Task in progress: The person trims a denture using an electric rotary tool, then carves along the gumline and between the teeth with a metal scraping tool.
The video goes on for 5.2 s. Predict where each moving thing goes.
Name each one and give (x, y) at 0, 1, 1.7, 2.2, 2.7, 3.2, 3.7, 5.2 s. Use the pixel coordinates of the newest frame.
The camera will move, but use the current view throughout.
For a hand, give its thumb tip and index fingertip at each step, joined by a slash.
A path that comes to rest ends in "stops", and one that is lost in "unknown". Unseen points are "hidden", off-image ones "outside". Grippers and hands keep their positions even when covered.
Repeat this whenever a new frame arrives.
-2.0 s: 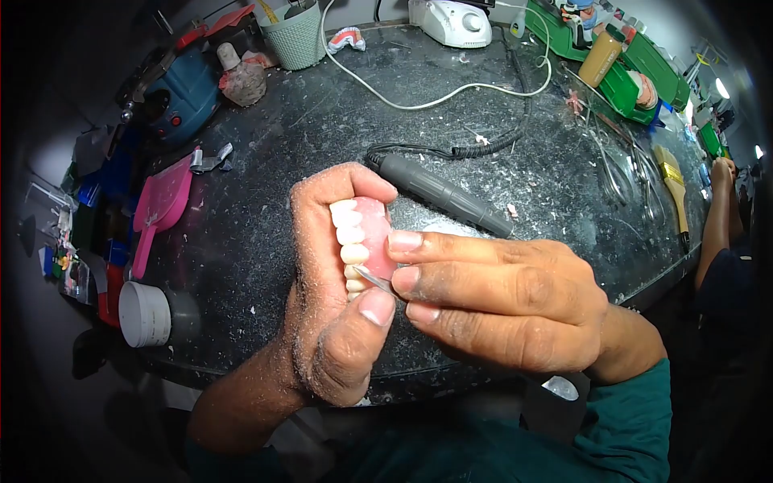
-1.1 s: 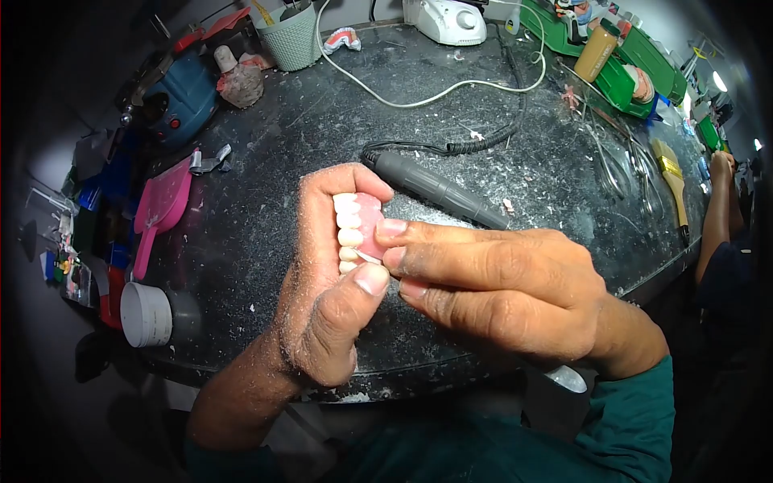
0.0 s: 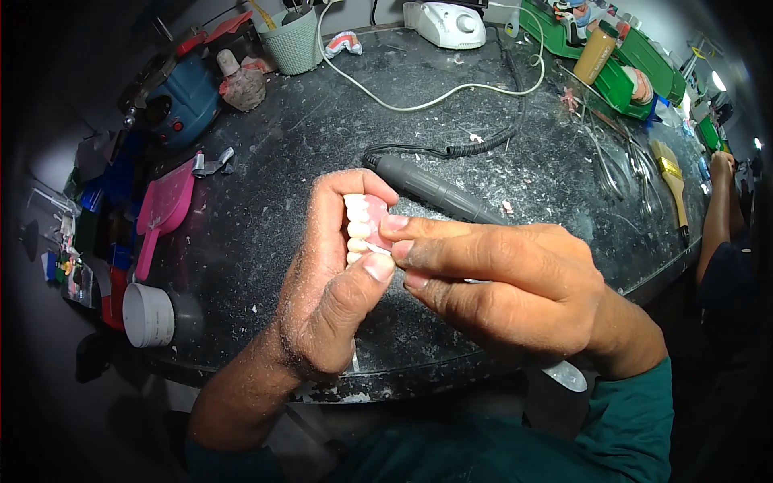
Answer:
pink denture with white teeth: (366, 226) (371, 229) (367, 247) (363, 256) (368, 248) (366, 247) (369, 246) (373, 246)
metal scraping tool: (382, 251) (385, 249) (387, 262) (395, 272) (380, 281) (378, 277) (381, 273) (389, 268)
left hand: (384, 260)/(383, 186) (385, 246)/(396, 200) (392, 282)/(401, 212) (395, 298)/(397, 207) (398, 298)/(383, 191) (394, 296)/(380, 190) (398, 287)/(383, 197) (399, 276)/(394, 203)
right hand: (423, 293)/(434, 282) (430, 294)/(451, 292) (448, 291)/(460, 316) (433, 298)/(447, 300) (420, 313)/(423, 305) (419, 311)/(421, 302) (420, 312)/(428, 302) (420, 301)/(460, 307)

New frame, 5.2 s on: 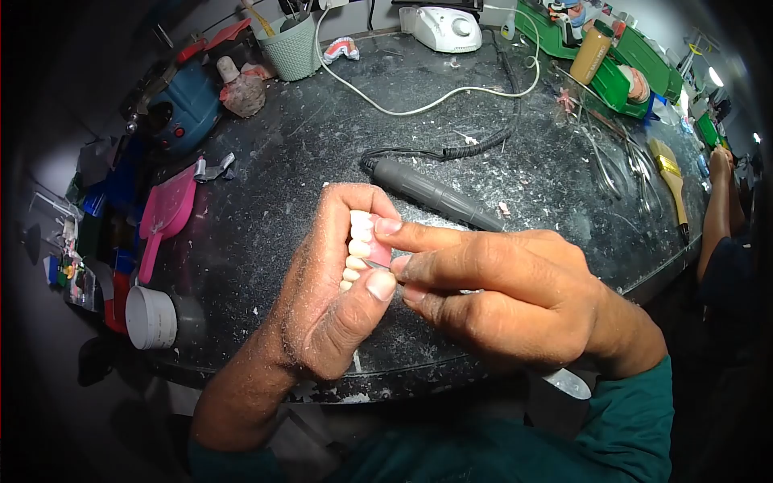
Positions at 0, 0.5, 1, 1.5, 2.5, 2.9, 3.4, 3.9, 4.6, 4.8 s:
pink denture with white teeth: (367, 246) (365, 246) (363, 244) (362, 242) (367, 260) (364, 258) (368, 248) (347, 228) (337, 262) (332, 261)
metal scraping tool: (383, 268) (380, 268) (380, 262) (381, 256) (385, 279) (383, 280) (385, 266) (428, 268) (409, 296) (403, 297)
left hand: (392, 275)/(389, 205) (387, 274)/(390, 208) (383, 268)/(398, 215) (376, 257)/(397, 230) (396, 310)/(397, 209) (396, 302)/(392, 206) (386, 276)/(391, 209) (401, 283)/(340, 175) (398, 310)/(330, 162) (410, 333)/(326, 203)
right hand: (414, 300)/(453, 305) (415, 298)/(451, 303) (427, 296)/(449, 314) (439, 288)/(457, 315) (429, 316)/(423, 300) (421, 314)/(413, 297) (424, 296)/(439, 306) (436, 297)/(463, 287) (431, 329)/(445, 316) (431, 336)/(439, 323)

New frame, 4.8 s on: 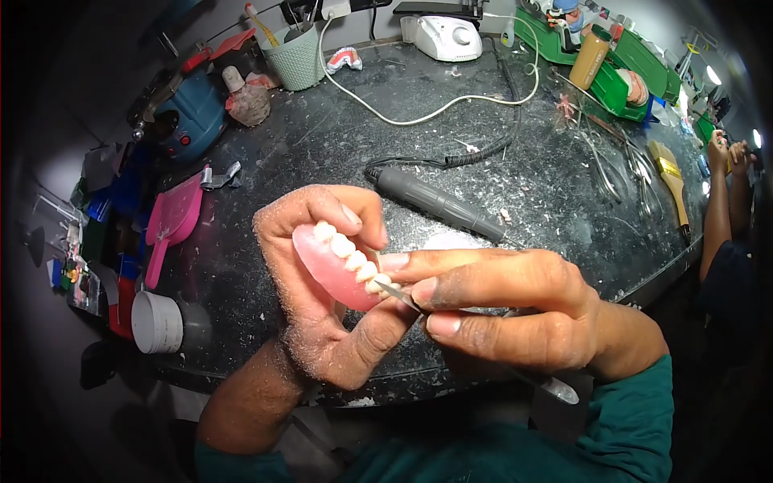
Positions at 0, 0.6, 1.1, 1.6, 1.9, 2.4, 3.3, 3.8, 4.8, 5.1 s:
pink denture with white teeth: (339, 266) (341, 279) (353, 270) (348, 271) (344, 261) (347, 251) (351, 276) (352, 285) (351, 270) (350, 277)
metal scraping tool: (407, 299) (403, 293) (401, 286) (398, 284) (395, 270) (401, 260) (415, 286) (394, 320) (386, 291) (397, 303)
left hand: (414, 334)/(334, 211) (423, 299)/(331, 231) (412, 301)/(338, 222) (401, 293)/(328, 223) (392, 280)/(330, 217) (389, 268)/(340, 215) (401, 301)/(352, 201) (389, 334)/(411, 194) (383, 313)/(403, 204) (390, 316)/(402, 205)
right hand: (434, 337)/(441, 323) (438, 331)/(443, 315) (439, 328)/(441, 306) (442, 325)/(445, 306) (443, 316)/(434, 302) (436, 302)/(453, 295) (435, 307)/(456, 294) (432, 345)/(427, 335) (426, 320)/(426, 324) (433, 327)/(428, 325)

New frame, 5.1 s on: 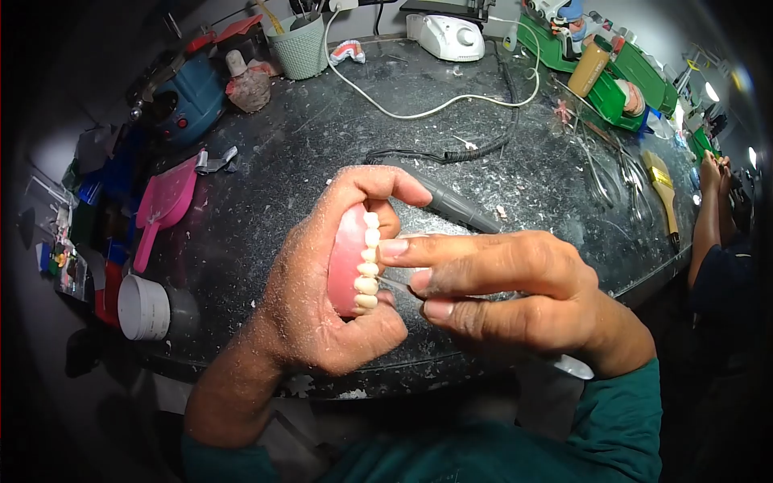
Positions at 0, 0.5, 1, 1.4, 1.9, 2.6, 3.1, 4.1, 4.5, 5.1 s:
pink denture with white teeth: (354, 261) (352, 265) (353, 258) (354, 261) (354, 261) (355, 256) (361, 259) (363, 265) (371, 260) (366, 267)
metal scraping tool: (402, 287) (399, 296) (392, 284) (395, 286) (394, 294) (390, 279) (401, 283) (433, 276) (415, 286) (406, 278)
left hand: (392, 302)/(408, 191) (398, 291)/(409, 188) (379, 301)/(406, 203) (390, 301)/(407, 197) (378, 301)/(407, 196) (377, 298)/(404, 211) (388, 297)/(399, 220) (394, 300)/(351, 212) (389, 303)/(346, 213) (419, 296)/(354, 227)
right hand: (436, 314)/(436, 308) (426, 321)/(429, 301) (429, 307)/(435, 313) (433, 317)/(426, 310) (428, 318)/(421, 308) (428, 309)/(441, 312) (433, 310)/(448, 321) (453, 310)/(481, 301) (444, 314)/(463, 313) (446, 318)/(454, 310)

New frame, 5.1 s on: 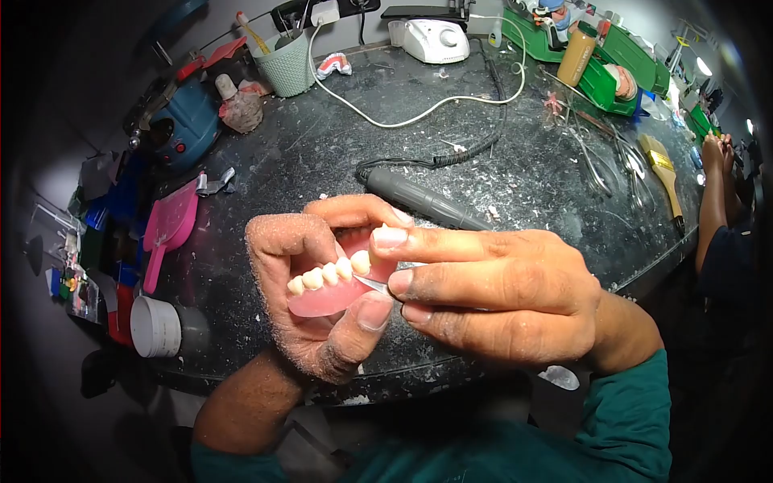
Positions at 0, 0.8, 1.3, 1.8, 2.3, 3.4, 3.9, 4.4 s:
pink denture with white teeth: (339, 280) (334, 266) (337, 262) (344, 262) (342, 260) (349, 275) (336, 288) (334, 288)
metal scraping tool: (380, 287) (379, 268) (383, 263) (398, 255) (420, 268) (383, 278) (376, 296) (375, 296)
left hand: (391, 304)/(327, 243) (378, 280)/(325, 227) (379, 271)/(335, 226) (362, 282)/(340, 184) (330, 317)/(368, 169) (337, 353)/(362, 203) (370, 324)/(362, 214) (374, 320)/(361, 219)
right hand: (424, 324)/(427, 317) (420, 305)/(432, 311) (426, 303)/(431, 308) (431, 291)/(432, 288) (433, 289)/(453, 284) (416, 309)/(420, 302) (426, 328)/(418, 317) (428, 328)/(421, 317)

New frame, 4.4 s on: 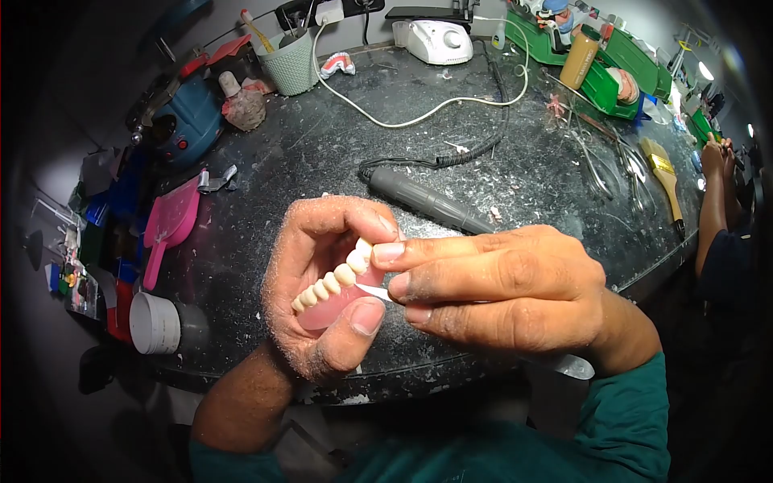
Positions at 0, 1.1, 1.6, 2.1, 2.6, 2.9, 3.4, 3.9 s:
pink denture with white teeth: (338, 285) (338, 279) (338, 274) (336, 272) stops
metal scraping tool: (379, 293) (382, 285) (381, 279) (379, 272) (378, 265) (378, 263) (382, 270) (382, 274)
left hand: (379, 317)/(366, 217) (374, 300)/(375, 215) (373, 290)/(379, 215) (373, 284)/(380, 217) (370, 273)/(381, 215) (370, 270)/(382, 216) (370, 283)/(382, 214) (367, 292)/(383, 214)
right hand: (431, 326)/(425, 315) (430, 312)/(423, 308) (426, 305)/(435, 310) (424, 297)/(433, 306) (426, 305)/(432, 294) (426, 302)/(429, 293) (426, 303)/(423, 287) (428, 306)/(419, 298)

